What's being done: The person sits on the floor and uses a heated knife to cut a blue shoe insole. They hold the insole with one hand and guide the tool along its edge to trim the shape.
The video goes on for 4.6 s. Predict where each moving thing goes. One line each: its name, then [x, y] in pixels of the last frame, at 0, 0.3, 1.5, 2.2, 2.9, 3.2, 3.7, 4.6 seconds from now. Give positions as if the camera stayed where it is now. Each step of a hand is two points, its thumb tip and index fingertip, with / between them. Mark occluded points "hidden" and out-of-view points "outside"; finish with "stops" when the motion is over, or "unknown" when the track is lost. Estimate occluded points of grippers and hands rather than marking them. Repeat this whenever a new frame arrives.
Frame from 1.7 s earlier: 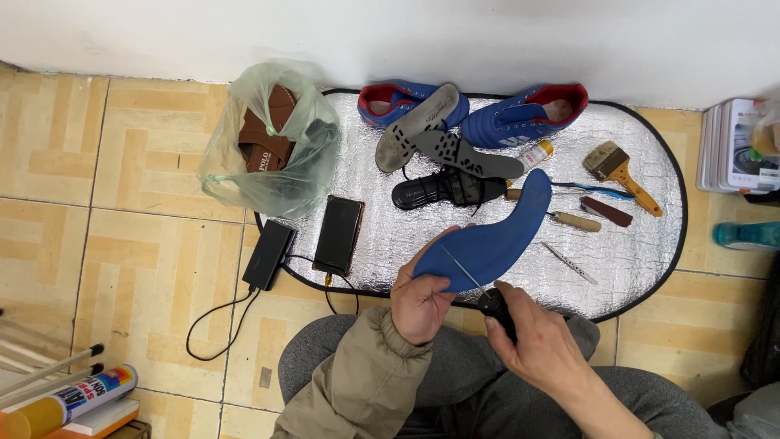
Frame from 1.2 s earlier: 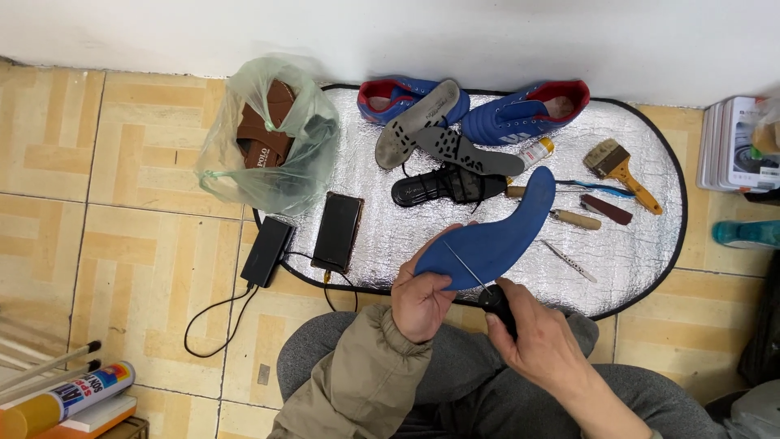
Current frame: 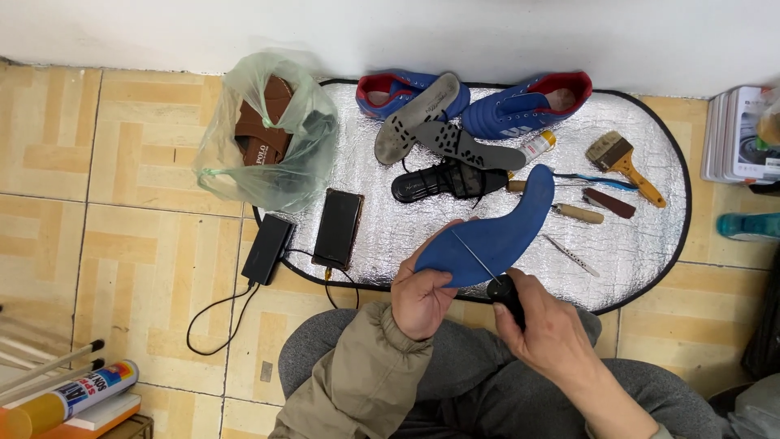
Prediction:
black-handled heated knife: [500, 287] [492, 292] [497, 290] [493, 294] [489, 294] [486, 295] [488, 294] [493, 288]
right hand: [504, 306]/[512, 269] [497, 311]/[506, 275] [501, 309]/[511, 274] [497, 314]/[507, 277] [494, 314]/[502, 277] [493, 316]/[499, 278] [492, 314]/[500, 274] [498, 308]/[504, 271]

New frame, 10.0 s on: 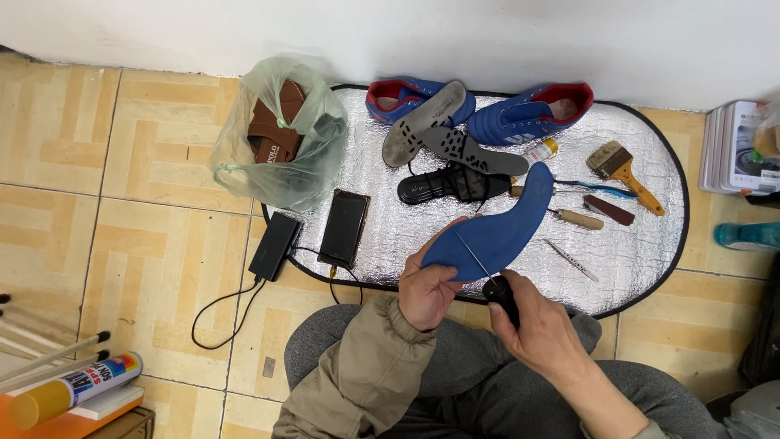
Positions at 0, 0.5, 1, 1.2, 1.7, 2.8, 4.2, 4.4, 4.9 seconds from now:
blue shoe insole: [500, 235] [498, 236] [498, 236] [498, 237] [470, 250] [470, 234] [470, 234] [470, 234] [467, 283]
black-handled heated knife: [495, 287] [492, 288] [491, 288] [486, 295] [507, 295] [496, 295] [512, 275] [525, 278] [589, 356]
left hand: [450, 281]/[466, 220] [451, 282]/[467, 221] [450, 280]/[468, 221] [449, 281]/[467, 221] [440, 256]/[454, 229] [429, 232]/[428, 227] [565, 209]/[559, 207] [492, 237]/[454, 194] [448, 329]/[455, 309]
right hand: [498, 306]/[505, 270] [495, 306]/[506, 271] [493, 307]/[501, 273] [490, 316]/[497, 277] [507, 315]/[506, 279] [485, 333]/[496, 282] [492, 255]/[494, 255] [514, 299]/[515, 286] [589, 368]/[562, 336]

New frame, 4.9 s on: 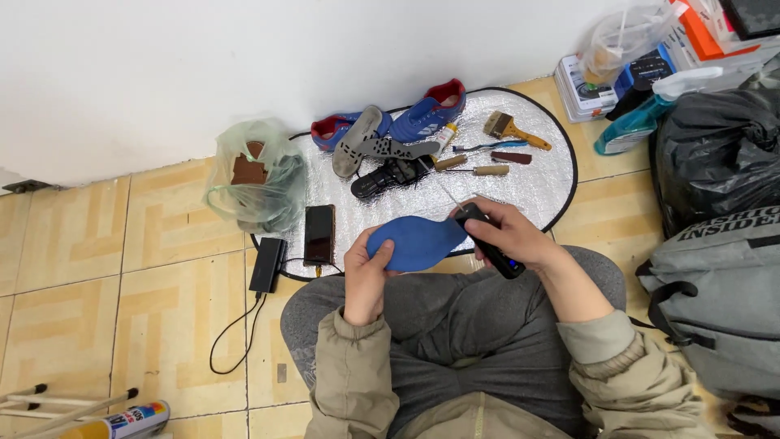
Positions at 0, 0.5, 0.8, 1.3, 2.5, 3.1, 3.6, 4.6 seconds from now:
blue shoe insole: [418, 241] [421, 234] [430, 222] [434, 193] [435, 203] [441, 202] stops
black-handled heated knife: [472, 218] [465, 261] [448, 232] [440, 191] [440, 202] [437, 209] stops
left hand: [386, 241]/[389, 228] [380, 251]/[381, 232] [387, 227]/[390, 210] [378, 177]/[395, 161] [381, 190]/[393, 173] [399, 202]/[397, 172] stops
right hand: [470, 222]/[456, 216] [474, 277]/[454, 254] [455, 242]/[434, 229] [443, 205]/[443, 180] [444, 214]/[442, 194] [442, 221]/[438, 197] [445, 225]/[442, 200] [445, 224]/[444, 200]

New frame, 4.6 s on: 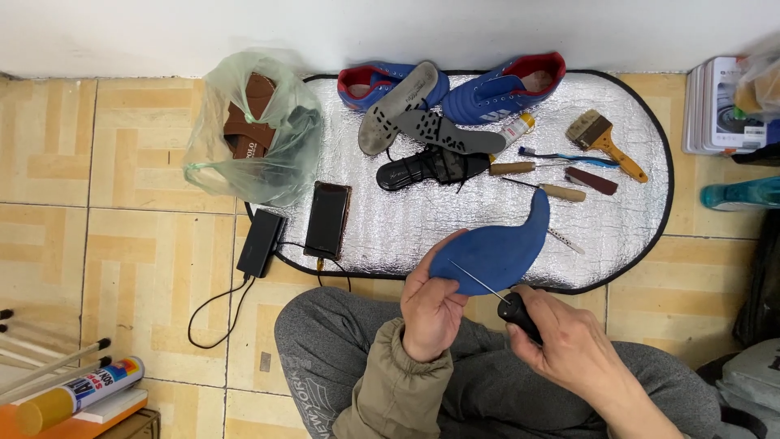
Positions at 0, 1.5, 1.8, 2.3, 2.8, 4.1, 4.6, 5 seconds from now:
left hand: [452, 289]/[464, 235] [456, 290]/[469, 233] [455, 288]/[468, 232] [456, 290]/[468, 233] [455, 292]/[468, 233] [460, 292]/[473, 234] [459, 311]/[480, 232] [460, 310]/[484, 231]
right hand: [515, 327]/[520, 286] [523, 325]/[525, 287] [517, 328]/[517, 290] [511, 331]/[513, 291] [509, 331]/[511, 291] [511, 325]/[515, 289] [508, 332]/[508, 294] [508, 336]/[506, 299]

